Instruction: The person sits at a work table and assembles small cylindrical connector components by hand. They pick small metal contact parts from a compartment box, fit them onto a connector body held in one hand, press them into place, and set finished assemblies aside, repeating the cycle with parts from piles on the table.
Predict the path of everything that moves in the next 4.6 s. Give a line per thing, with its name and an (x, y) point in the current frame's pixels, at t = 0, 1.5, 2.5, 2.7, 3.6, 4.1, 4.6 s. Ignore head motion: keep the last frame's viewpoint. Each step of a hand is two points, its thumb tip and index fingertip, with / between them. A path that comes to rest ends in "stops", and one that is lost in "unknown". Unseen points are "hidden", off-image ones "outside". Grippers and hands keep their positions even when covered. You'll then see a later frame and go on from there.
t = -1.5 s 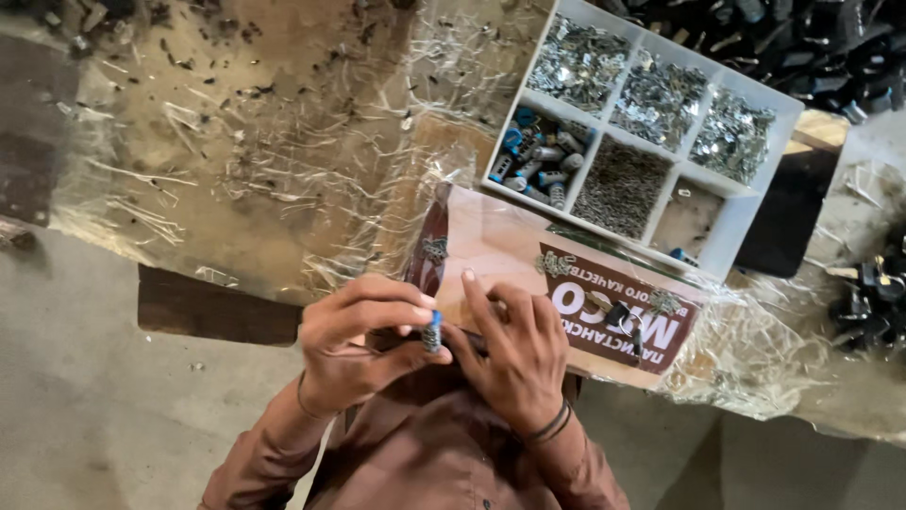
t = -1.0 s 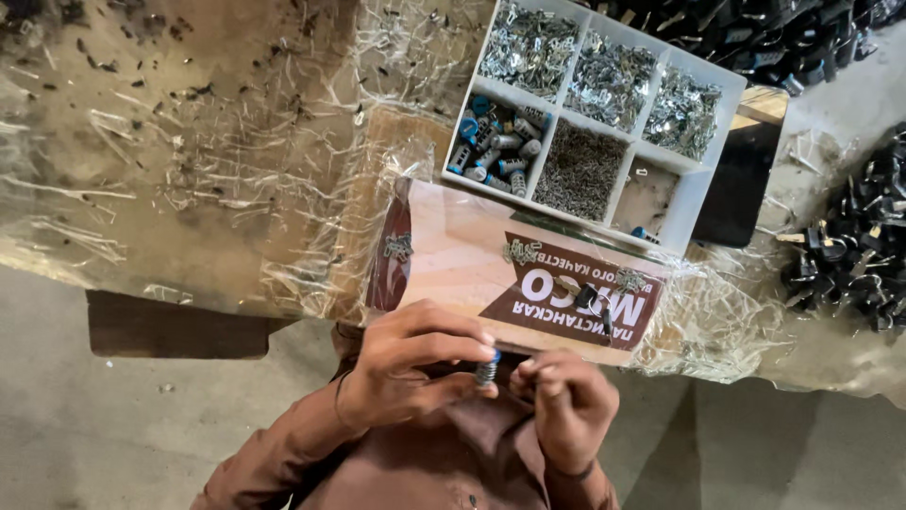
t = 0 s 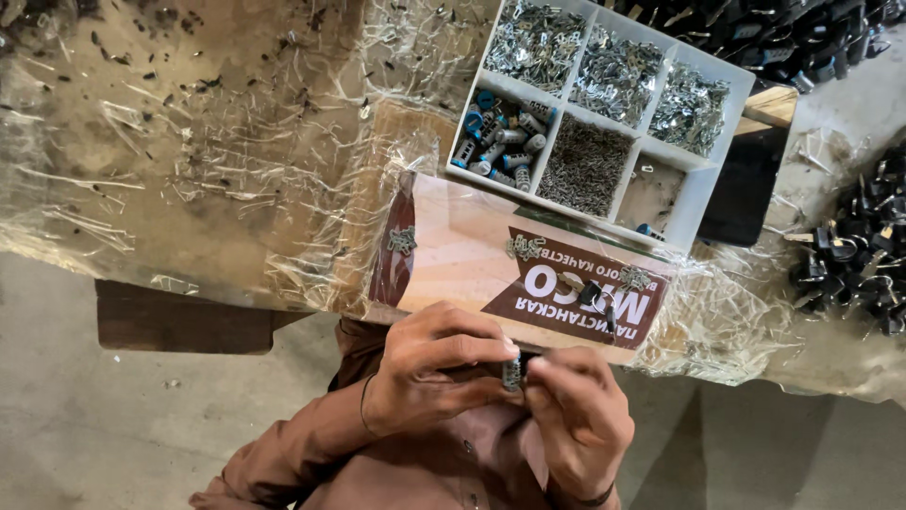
grey lock cylinder with blue cap: (511, 371) (424, 297) (498, 357) (498, 352) (523, 337) (737, 37) hidden
black-headed keys on a ring: (596, 300) hidden (556, 359) (561, 354) (546, 357) hidden hidden
left hand: (509, 391)/(510, 351) (421, 303)/(420, 285) (492, 367)/(498, 343) (495, 363)/(500, 337) (510, 347)/(509, 317) (435, 285)/(435, 264) (445, 283)/(441, 256)
right hand: (528, 384)/(533, 369) (422, 397)/(423, 362) (569, 366)/(576, 331) (558, 357)/(563, 333) (544, 344)/(549, 328) (701, 199)/(713, 158) (837, 185)/(881, 182)

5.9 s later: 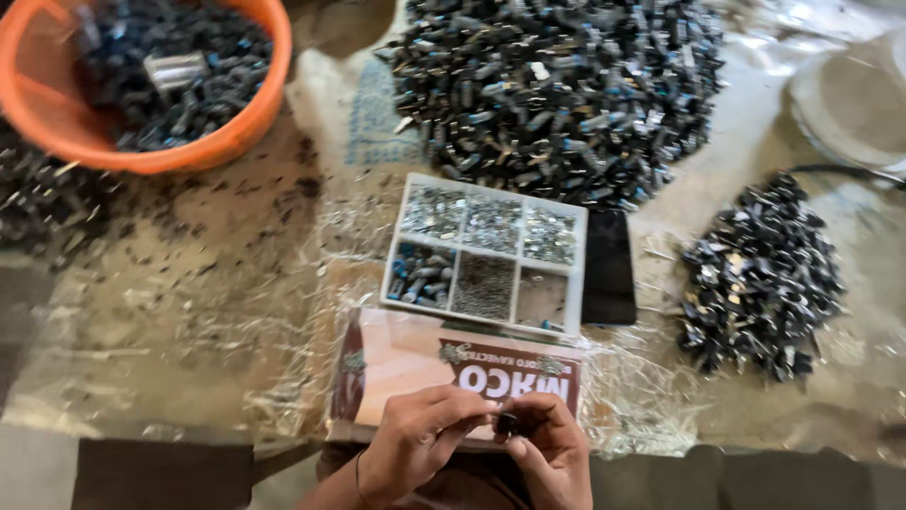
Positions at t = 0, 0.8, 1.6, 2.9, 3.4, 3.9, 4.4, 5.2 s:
second set of black-headed keys on a ring: (507, 422) (514, 400) stops
grey lock cylinder with blue cap: hidden (437, 258) (480, 312) (482, 298) (488, 307) (473, 296) stops
left hand: (477, 419)/(487, 404) (436, 265)/(430, 254) (483, 328)/(480, 297) (478, 309)/(486, 280) (484, 321)/(491, 290) (478, 315)/(472, 277) stops
right hand: (510, 433)/(515, 409) (515, 403)/(538, 393) (499, 314)/(504, 295) (498, 305)/(496, 300) (505, 315)/(507, 311) (504, 275)/(512, 269) (494, 283)/(501, 274) (496, 297)/(497, 297)

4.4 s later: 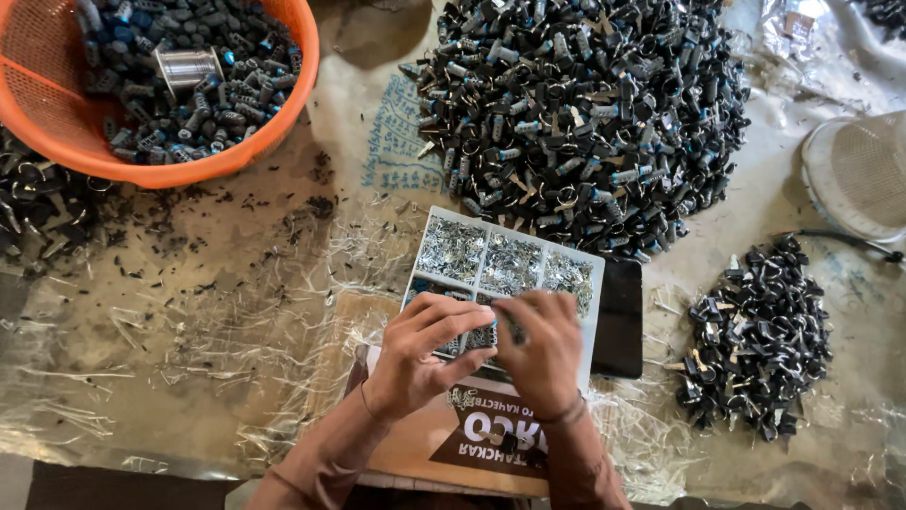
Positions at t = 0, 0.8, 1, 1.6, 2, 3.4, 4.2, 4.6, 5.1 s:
left hand: (488, 350)/(484, 314) (489, 354)/(486, 318) (487, 354)/(490, 324) (489, 361)/(491, 326) (494, 359)/(492, 324) (500, 357)/(500, 321) (496, 351)/(500, 316) (500, 350)/(507, 318) (496, 349)/(496, 317)
right hand: (498, 316)/(506, 307) (504, 337)/(504, 336) (501, 343)/(506, 336) (509, 348)/(508, 344) (512, 334)/(519, 321) (524, 343)/(529, 332) (507, 336)/(509, 328) (512, 344)/(515, 336) (516, 314)/(524, 305)

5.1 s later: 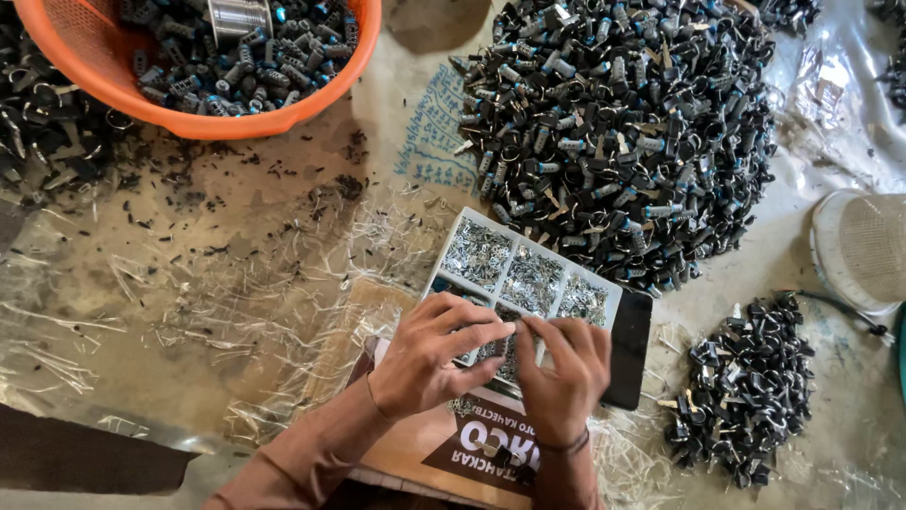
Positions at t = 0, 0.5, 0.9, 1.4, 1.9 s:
left hand: (499, 359)/(506, 327) (501, 357)/(506, 324) (502, 361)/(505, 327) (504, 363)/(508, 331) (492, 378)/(495, 341)
right hand: (519, 326)/(529, 318) (521, 344)/(521, 338) (517, 342)/(514, 339) (531, 337)/(533, 329) (506, 369)/(505, 340)

